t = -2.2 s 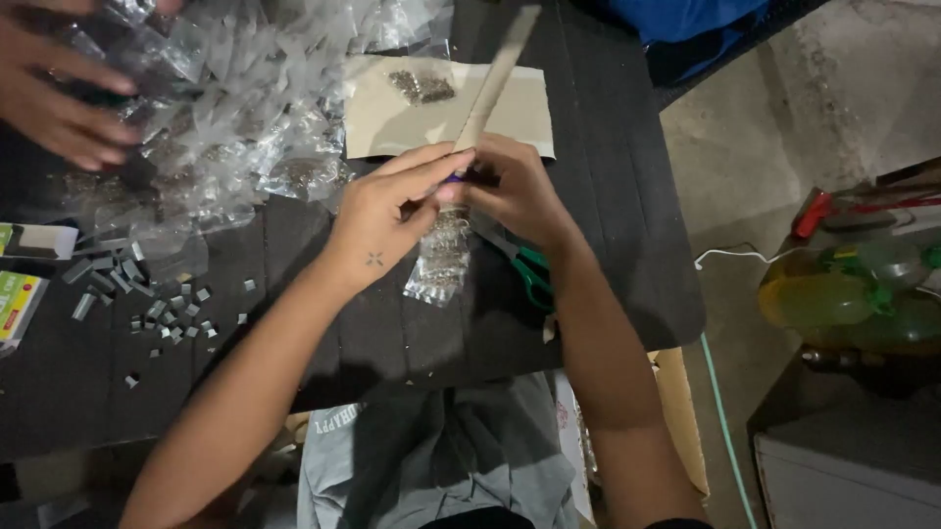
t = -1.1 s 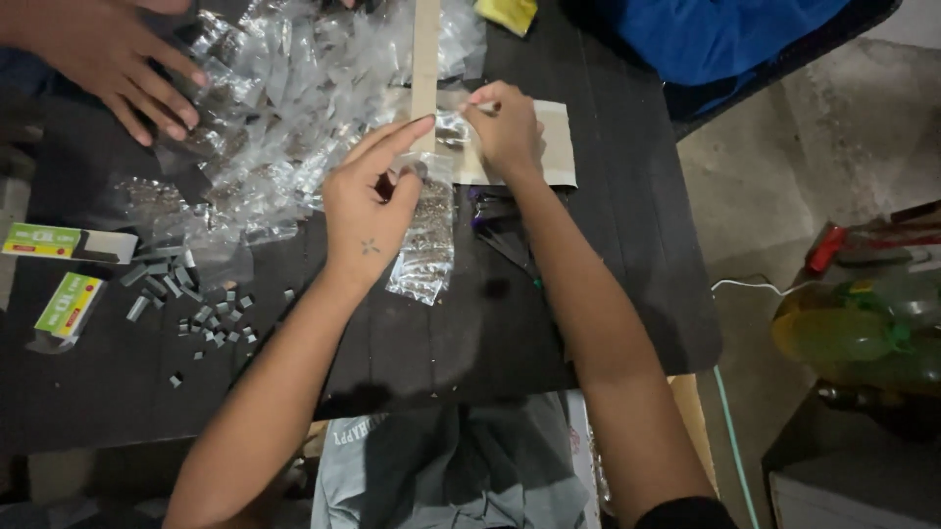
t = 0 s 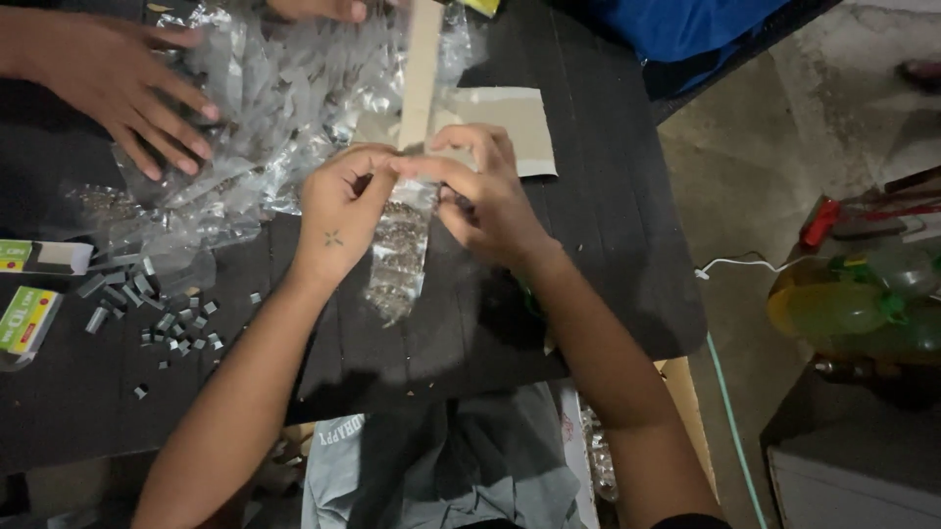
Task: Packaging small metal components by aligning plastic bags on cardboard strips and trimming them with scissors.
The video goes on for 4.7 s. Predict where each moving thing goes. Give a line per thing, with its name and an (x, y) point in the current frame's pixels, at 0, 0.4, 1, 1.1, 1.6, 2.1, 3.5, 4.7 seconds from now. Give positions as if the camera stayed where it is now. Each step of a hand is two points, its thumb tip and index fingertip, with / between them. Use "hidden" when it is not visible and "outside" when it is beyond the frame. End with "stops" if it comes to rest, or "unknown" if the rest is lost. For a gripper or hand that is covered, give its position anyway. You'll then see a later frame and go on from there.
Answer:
cardboard strip with stapled bags: (410, 162) (413, 176) (412, 177) (412, 174) (412, 158) (436, 157) (426, 160) (444, 170)
small purple stapler: (458, 197) (458, 197) (458, 197) (458, 197) (458, 197) hidden (478, 160) (484, 163)
small clear bag of parts: (415, 184) (405, 197) (402, 199) (402, 198) (420, 180) (437, 181) (426, 187) (437, 195)
left hand: (390, 161)/(409, 170) (398, 164)/(416, 176) (393, 164)/(412, 173) (387, 164)/(408, 173) (388, 160)/(412, 151) (418, 188)/(436, 134) (414, 178)/(428, 130) (434, 196)/(451, 147)
right hand: (445, 183)/(405, 170) (428, 197)/(408, 184) (426, 195)/(417, 176) (425, 197)/(415, 176) (454, 183)/(448, 182) (443, 163)/(463, 120) (466, 178)/(455, 144) (458, 193)/(456, 156)

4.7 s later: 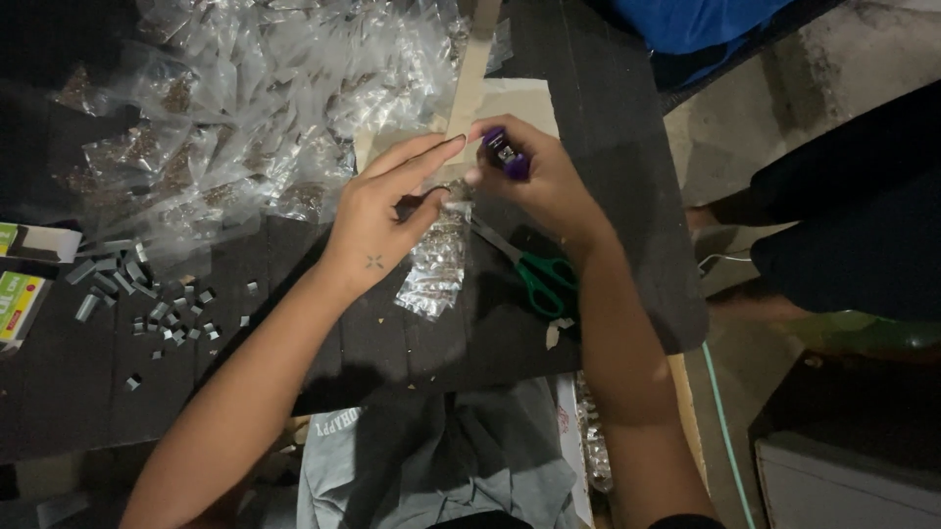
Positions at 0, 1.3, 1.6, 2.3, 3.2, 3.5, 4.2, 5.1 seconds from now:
cardboard strip with stapled bags: (453, 159) (358, 134) (353, 126) (342, 125) (367, 126) (414, 148) (401, 139) (425, 163)
small purple stapler: (506, 153) (475, 179) (478, 192) (478, 192) (478, 192) (478, 192) (478, 192) (487, 182)
small clear bag of parts: hidden hidden hidden hidden (437, 264) (442, 158) (441, 162) (418, 177)
left hand: (442, 186)/(461, 135) (339, 129)/(342, 61) (336, 125)/(337, 61) (325, 121)/(318, 53) (354, 139)/(373, 93) (424, 163)/(426, 141) (390, 150)/(410, 130) (407, 165)/(429, 126)
right hand: (465, 183)/(465, 145) (444, 207)/(459, 159) (443, 117)/(410, 83) (425, 236)/(447, 267) (451, 268)/(464, 255) (435, 154)/(469, 107) (454, 155)/(452, 139) (475, 204)/(474, 167)

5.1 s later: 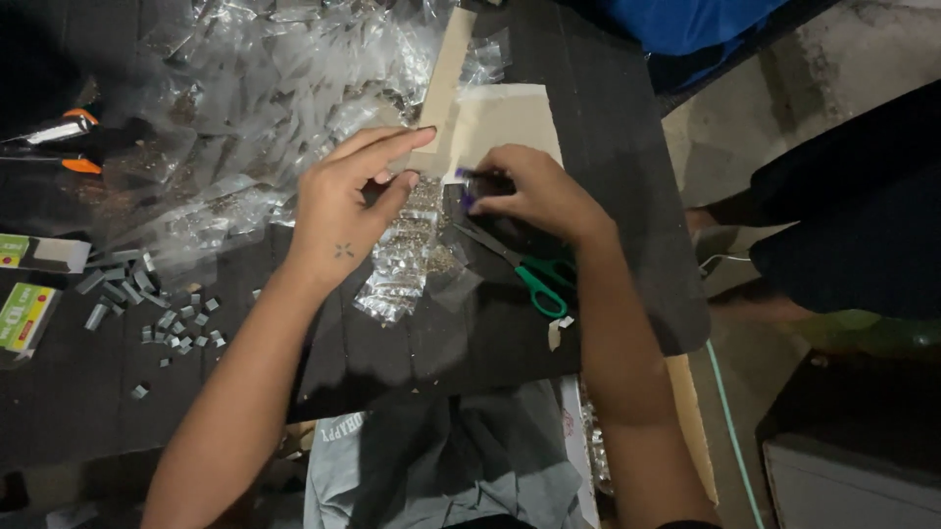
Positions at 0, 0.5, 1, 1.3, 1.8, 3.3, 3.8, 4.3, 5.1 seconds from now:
cardboard strip with stapled bags: (425, 169) (442, 191) (392, 167) (344, 146) (362, 148) (401, 172) (426, 189) stops
small purple stapler: (485, 187) (468, 188) (459, 180) (457, 182) (470, 200) (470, 200) (470, 200) (470, 200) (467, 170)
small clear bag of parts: (418, 184) (430, 210) hidden hidden hidden hidden hidden hidden hidden
small clear bag of parts: hidden hidden hidden hidden (478, 60) (441, 161) (429, 177) (428, 175) (420, 191)
left hand: (407, 172)/(428, 133) (428, 189)/(458, 156) (386, 172)/(412, 125) (327, 136)/(335, 81) (346, 149)/(367, 97) (392, 162)/(416, 139) (432, 183)/(440, 134) (412, 177)/(430, 143) (409, 181)/(433, 144)
right hand: (475, 209)/(474, 172) (441, 213)/(461, 185) (434, 211)/(446, 164) (432, 210)/(447, 160) (476, 76)/(475, 78) (452, 161)/(455, 152) (432, 163)/(446, 151) (442, 158)/(451, 147) (442, 197)/(434, 161)

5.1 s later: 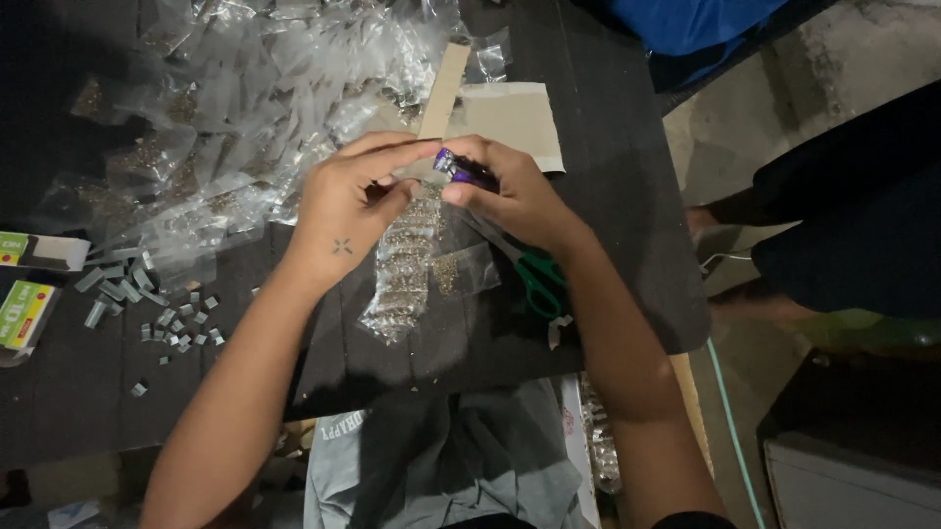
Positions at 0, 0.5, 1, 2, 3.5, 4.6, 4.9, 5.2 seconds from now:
cardboard strip with stapled bags: (419, 191) (438, 214) (378, 161) (366, 160) (436, 220) (429, 220) (438, 231) (416, 228)
small purple stapler: (466, 169) (463, 187) (492, 166) (511, 169) hidden (471, 172) stops
small clear bag of parts: (463, 270) (463, 270) (463, 270) (442, 255) (442, 186) (436, 198) (443, 213) hidden
small clear bag of parts: (419, 191) (435, 215) hidden hidden hidden hidden hidden hidden
left hand: (408, 180)/(433, 144) (427, 201)/(461, 156) (368, 156)/(385, 103) (346, 134)/(359, 90) (434, 183)/(459, 145) (423, 181)/(448, 145) (430, 189)/(461, 148) (412, 190)/(439, 136)
right hand: (441, 197)/(434, 161) (418, 216)/(438, 191) (468, 187)/(486, 153) (467, 255)/(461, 254) (438, 177)/(462, 167) (441, 202)/(448, 169) (427, 201)/(445, 185) (436, 203)/(443, 160)

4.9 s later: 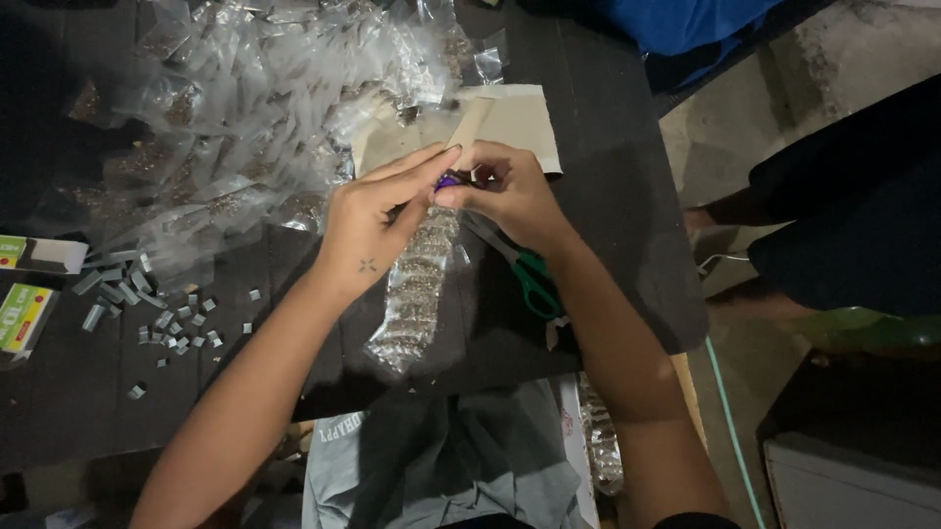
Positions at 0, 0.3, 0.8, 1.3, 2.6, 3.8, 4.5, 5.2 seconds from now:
cardboard strip with stapled bags: (434, 231) (412, 228) (355, 246) (366, 266) stops
small purple stapler: (462, 179) (462, 172) (504, 196) stops
beige and white cardboard sheet: (456, 132) (456, 132) (457, 135) (484, 120) (359, 86) (429, 179) (443, 192) (458, 207)
left hand: (426, 189)/(457, 149) (408, 190)/(435, 137) (378, 184)/(361, 83) (390, 211)/(412, 153) (323, 110)/(318, 95) (372, 139)/(388, 162) (419, 181)/(397, 202) (442, 208)/(415, 200)
right hand: (423, 202)/(441, 185) (433, 203)/(440, 161) (494, 151)/(561, 106) (547, 125)/(579, 87) (470, 167)/(492, 116) (486, 143)/(486, 139) (498, 135)/(509, 111) (510, 124)/(517, 121)

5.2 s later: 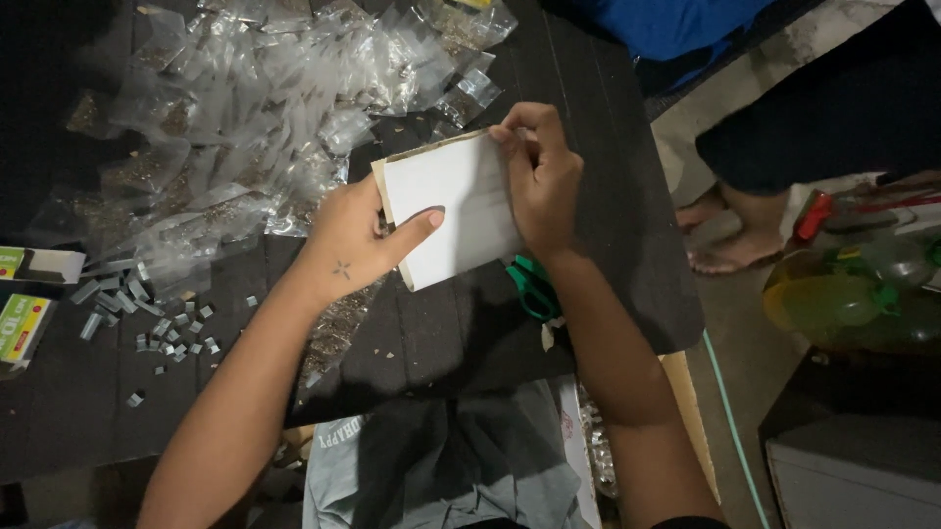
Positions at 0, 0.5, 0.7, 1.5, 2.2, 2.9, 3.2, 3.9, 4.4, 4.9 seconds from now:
beige and white cardboard sheet: (451, 207) (451, 211) (454, 210) (385, 100) (313, 62) (334, 74) (350, 86) (355, 88) (388, 110) (385, 108)
green-handled scissors: (519, 269) (519, 269) (519, 269) (519, 269) (519, 269) (509, 285) (521, 284) (545, 277) (484, 248) (479, 248)
left hand: (437, 209)/(410, 202) (433, 205)/(413, 211) (432, 207)/(413, 216) (391, 157)/(347, 87) (349, 125)/(265, 44) (342, 138)/(290, 77) (361, 141)/(312, 75) (377, 156)/(313, 72) (402, 171)/(346, 81) (400, 174)/(347, 83)
right hand: (502, 125)/(509, 123) (500, 128)/(504, 134) (501, 126)/(508, 133) (575, 129)/(603, 59) (510, 130)/(514, 102) (519, 320)/(534, 285) (548, 309)/(550, 307) (553, 308)/(554, 271) (474, 288)/(466, 245) (468, 288)/(455, 245)

